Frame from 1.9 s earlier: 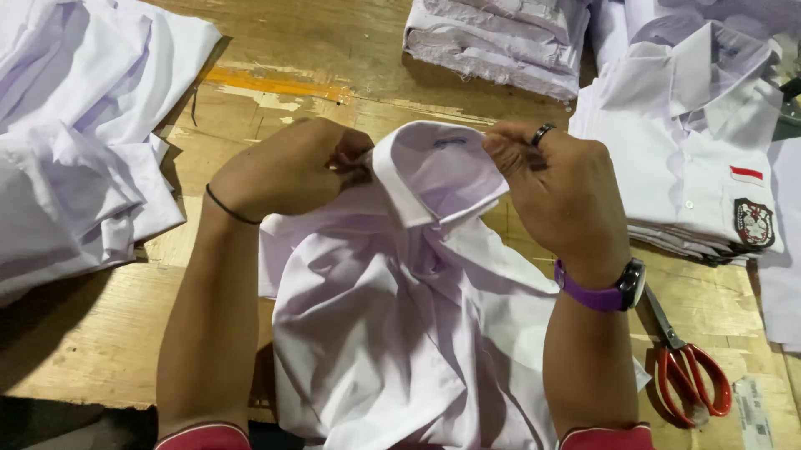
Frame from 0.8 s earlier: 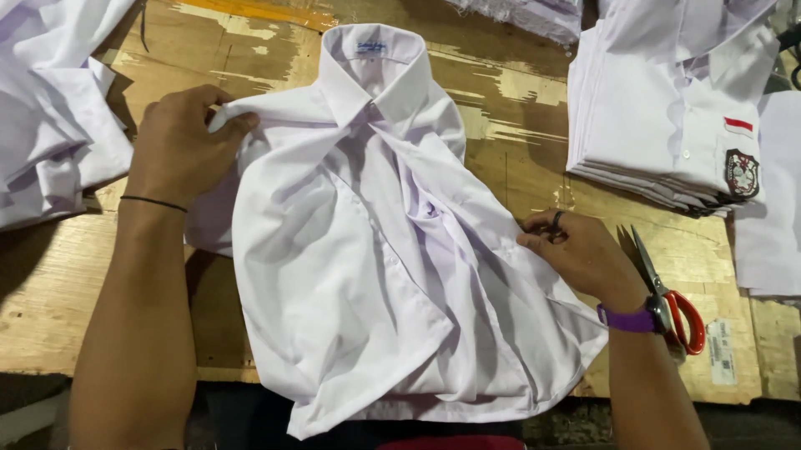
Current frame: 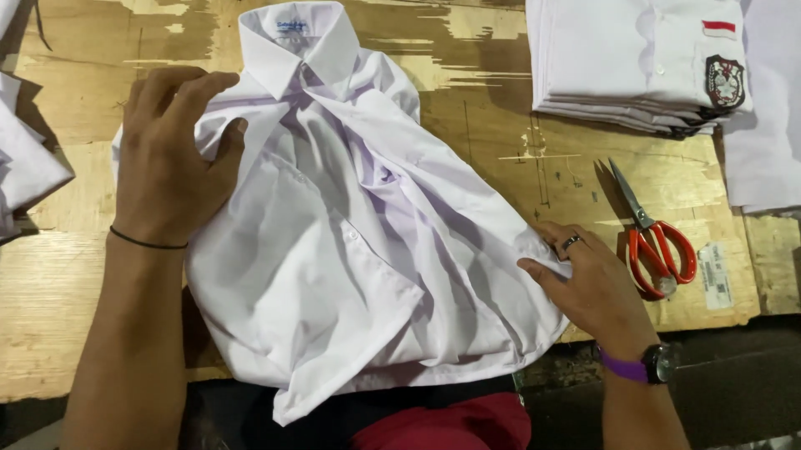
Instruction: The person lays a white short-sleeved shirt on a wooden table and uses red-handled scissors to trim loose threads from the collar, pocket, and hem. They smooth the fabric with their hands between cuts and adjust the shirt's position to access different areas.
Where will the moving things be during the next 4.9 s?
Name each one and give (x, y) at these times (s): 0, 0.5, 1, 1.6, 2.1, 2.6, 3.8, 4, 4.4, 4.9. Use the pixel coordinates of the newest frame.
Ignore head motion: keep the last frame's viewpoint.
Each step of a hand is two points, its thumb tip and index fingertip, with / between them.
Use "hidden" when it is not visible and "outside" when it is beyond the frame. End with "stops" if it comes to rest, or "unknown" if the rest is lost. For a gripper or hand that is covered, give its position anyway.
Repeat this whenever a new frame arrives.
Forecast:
white short-sleeved shirt: (357, 219) (366, 228) (372, 219) (375, 218) (378, 213) (374, 209) (353, 213) (353, 211) (343, 209) (349, 205)
left hand: (231, 120)/(231, 81) (341, 153)/(355, 103) (384, 118)/(402, 128) (405, 123)/(366, 128) (347, 126)/(375, 124) (334, 98)/(359, 93) (374, 163)/(369, 108) (358, 161)/(365, 124) (353, 178)/(346, 131) (355, 184)/(349, 142)
right hand: (523, 265)/(536, 222) (577, 258)/(579, 247) (598, 229)/(593, 244) (593, 232)/(591, 254) (604, 273)/(623, 278) (520, 369)/(516, 356) (447, 411)/(434, 388) (485, 266)/(481, 239) (388, 169)/(393, 179) (405, 166)/(414, 175)

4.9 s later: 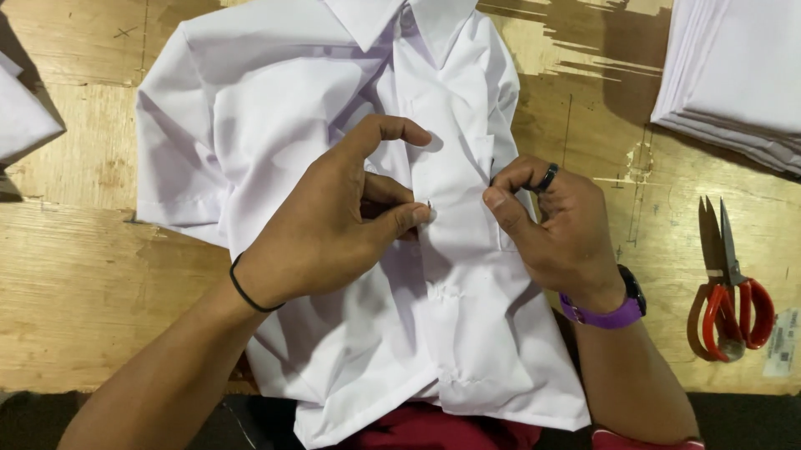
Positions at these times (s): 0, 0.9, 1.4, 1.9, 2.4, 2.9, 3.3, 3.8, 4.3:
white short-sleeved shirt: (413, 231) (411, 207) (418, 217) (433, 224) (417, 218) (411, 218) (406, 205) stops
left hand: (429, 214)/(430, 154) (440, 224)/(401, 181) (431, 173)/(394, 134) (454, 251)/(467, 208) (452, 292)/(427, 214) (440, 315)/(454, 205) (455, 307)/(430, 286) (460, 282)/(426, 307) (467, 279)/(434, 315)
right hand: (490, 190)/(496, 202) (473, 202)/(491, 215) (470, 214)/(493, 226) (492, 192)/(506, 206) (488, 313)/(543, 293) (489, 299)/(560, 300) (500, 291)/(527, 302) (496, 299)/(538, 300) (500, 294)/(526, 304)

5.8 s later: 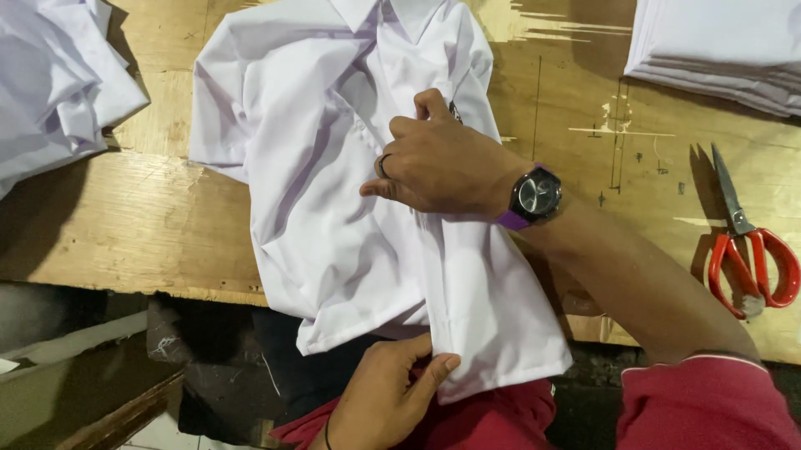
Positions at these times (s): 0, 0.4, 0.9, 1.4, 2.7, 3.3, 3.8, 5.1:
white short-sleeved shirt: (376, 194) (397, 193) (398, 193) (386, 186) (355, 193) (390, 197) (404, 191) (404, 209)
left hand: (455, 357)/(443, 378) (464, 375)/(459, 383) (459, 380)/(442, 399) (406, 311)/(403, 295) (317, 404)/(327, 384) (349, 408)/(356, 366) (232, 114)/(202, 71) outside
right hand: (362, 196)/(414, 182) (373, 169)/(428, 164) (379, 172)/(434, 173) (449, 173)/(453, 182) (405, 201)/(382, 158) (516, 302)/(513, 270) (498, 135)/(507, 126) (695, 142)/(707, 127)

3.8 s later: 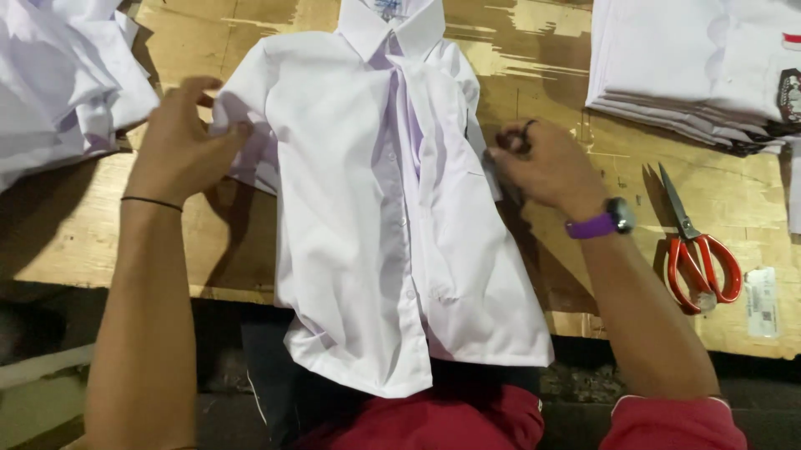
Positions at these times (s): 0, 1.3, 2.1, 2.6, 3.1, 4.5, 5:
white short-sleeved shirt: (400, 200) (399, 218) (410, 213) (399, 226) (404, 237) (477, 326) (600, 290)
left hand: (245, 124)/(219, 85) (353, 9)/outside (390, 17)/(388, 22) (342, 27)/(361, 32) (363, 54)/(379, 76) (321, 288)/(326, 258) (247, 276)/(305, 223)
right hand: (484, 152)/(491, 147) (646, 156)/(654, 145) (651, 123)/(689, 85) (451, 27)/(460, 39) (454, 69)/(460, 75) (654, 234)/(593, 190) outside

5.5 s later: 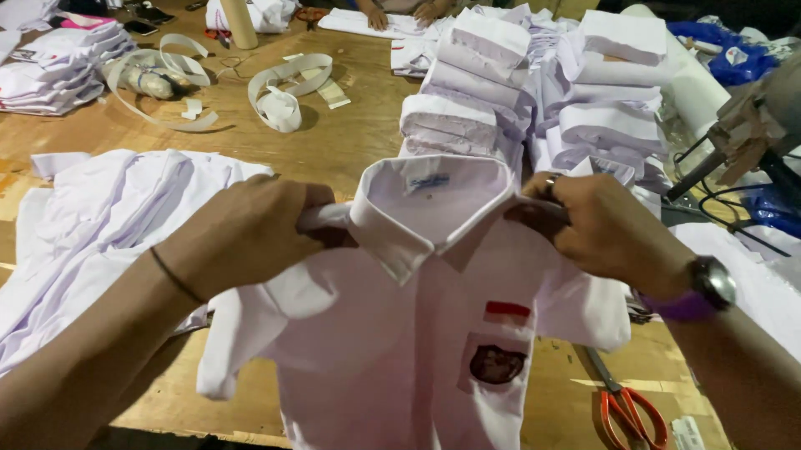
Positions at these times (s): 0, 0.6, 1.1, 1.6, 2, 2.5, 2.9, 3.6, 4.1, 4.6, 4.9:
white short-sleeved shirt: (419, 363) (400, 341) (400, 337) (400, 338) (401, 331) (401, 333) (403, 343) (402, 337) stops
left hand: (330, 245)/(323, 238) (282, 351)/(266, 338) (274, 308)/(266, 308) (268, 287)/(273, 262) (257, 263)/(256, 246) (329, 363)/(329, 343) outside/(442, 435) outside outside outside outside
right hand: (529, 225)/(519, 215) (535, 303)/(545, 308) (526, 310)/(531, 305) (532, 288)/(516, 272) (542, 274)/(541, 265) (531, 299)/(528, 295) (411, 248)/(411, 230) (406, 232)/(412, 236) (405, 238)/(408, 231) (403, 238)/(405, 233) (403, 231)/(406, 227)

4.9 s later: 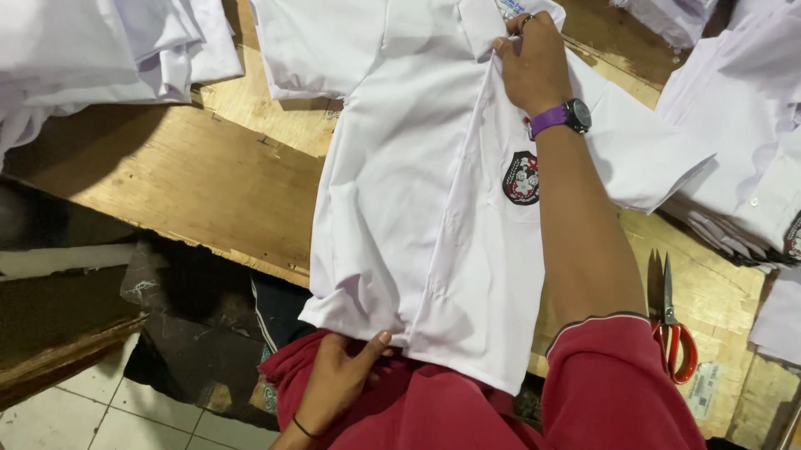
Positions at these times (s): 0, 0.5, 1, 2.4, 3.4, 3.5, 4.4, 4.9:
white short-sleeved shirt: (451, 194) (449, 163) (444, 165) (441, 176) (454, 174) (446, 173) (448, 175) (439, 158)
left hand: (386, 334)/(391, 344) (391, 340)/(386, 316) (296, 353)/(324, 344) (406, 331)/(405, 361) (399, 356)/(398, 377) (376, 345)/(387, 335) (285, 9)/outside (276, 32)/outside
right hand: (500, 38)/(506, 32) (491, 5)/(501, 2) (495, 13)/(507, 15) (575, 320)/(576, 317) (644, 171)/(637, 182) (654, 175)/(661, 175) (436, 41)/(431, 22) (349, 21)/outside

